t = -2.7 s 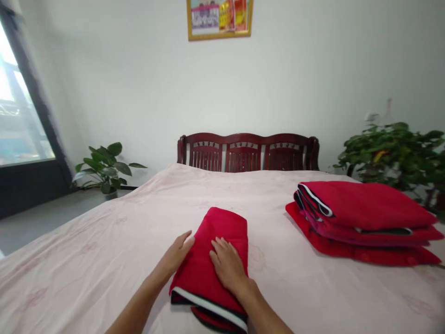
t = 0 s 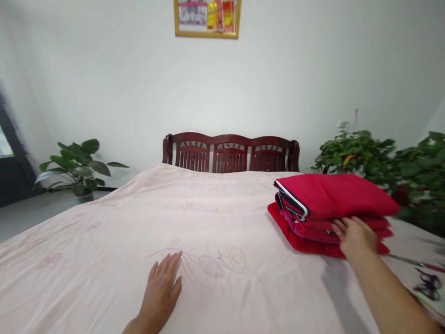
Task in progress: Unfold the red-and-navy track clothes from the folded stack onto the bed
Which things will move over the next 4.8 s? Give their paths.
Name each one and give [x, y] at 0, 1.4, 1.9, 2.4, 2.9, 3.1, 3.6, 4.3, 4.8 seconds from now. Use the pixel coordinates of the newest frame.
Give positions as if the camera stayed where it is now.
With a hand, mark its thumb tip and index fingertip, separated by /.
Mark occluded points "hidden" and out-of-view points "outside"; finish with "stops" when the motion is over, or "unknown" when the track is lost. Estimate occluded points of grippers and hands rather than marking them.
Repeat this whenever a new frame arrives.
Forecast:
right hand: [340, 218]/[346, 211] [274, 273]/[266, 268] [274, 273]/[266, 269] [274, 273]/[266, 270] [272, 272]/[266, 268] [272, 272]/[266, 268] [272, 272]/[266, 269] [271, 269]/[266, 266] [274, 270]/[269, 259]

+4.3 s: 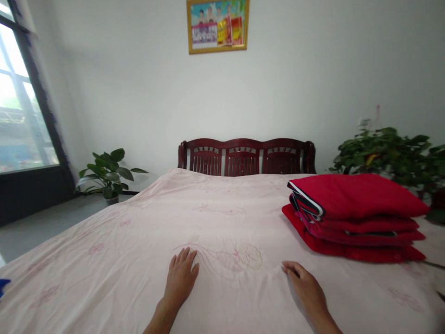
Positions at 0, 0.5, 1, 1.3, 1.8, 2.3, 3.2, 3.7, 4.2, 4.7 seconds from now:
red-and-navy track jacket: [357, 197] [357, 197] [357, 197] [357, 197] [357, 197] [355, 196] [272, 264] [273, 271] [252, 279] [248, 280]
left hand: [193, 264]/[195, 252] [193, 262]/[195, 251] [193, 262]/[195, 251] [193, 262]/[195, 251] [193, 262]/[195, 251] [193, 262]/[194, 251] [191, 258]/[191, 247] [192, 256]/[192, 245] [205, 258]/[198, 242] [203, 268]/[206, 242]
right hand: [287, 267]/[282, 265] [291, 268]/[285, 258] [290, 268]/[284, 260] [290, 267]/[284, 259] [290, 267]/[286, 259] [317, 223]/[326, 208] [247, 213]/[244, 209] [267, 239]/[268, 242] [258, 242]/[253, 235] [268, 257]/[264, 253]

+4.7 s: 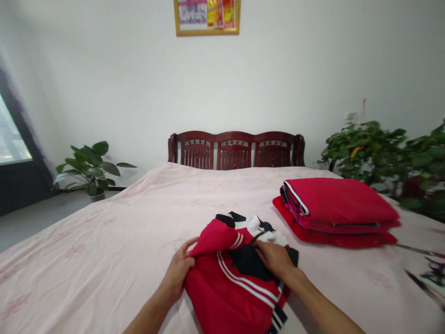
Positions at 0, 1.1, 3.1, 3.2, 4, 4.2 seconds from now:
red-and-navy track jacket: [238, 274] [220, 263] [81, 255] [83, 251] [77, 255] [75, 257]
left hand: [193, 264]/[197, 237] [178, 267]/[193, 246] [84, 260]/[89, 245] [123, 256]/[133, 236] unknown
right hand: [259, 248]/[255, 245] [253, 238]/[255, 233] [242, 275]/[236, 273] [241, 275]/[236, 274] [242, 276]/[236, 276] [243, 272]/[238, 268]

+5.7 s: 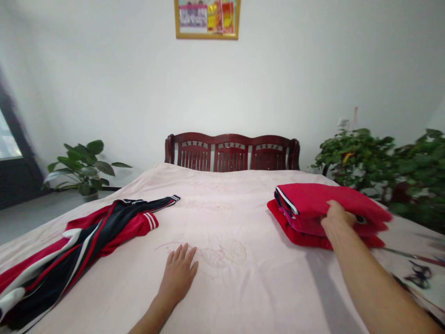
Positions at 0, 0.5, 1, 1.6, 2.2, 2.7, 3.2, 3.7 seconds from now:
red-and-navy track jacket: [330, 203] [230, 253] [226, 260] [236, 272] [233, 273] [201, 262] [200, 260] [199, 259]
left hand: [194, 262]/[195, 249] [189, 254]/[189, 242] [190, 257]/[181, 235] [228, 301]/[226, 260] [207, 266]/[212, 258] [126, 254]/[124, 244] [193, 246]/[195, 233] [174, 213]/[168, 205]
right hand: [327, 199]/[341, 200] [223, 230]/[226, 230] [264, 199]/[259, 198] [276, 246]/[274, 241] [278, 251]/[279, 242] [275, 260]/[275, 242] [269, 255]/[274, 240] [267, 258]/[268, 244]

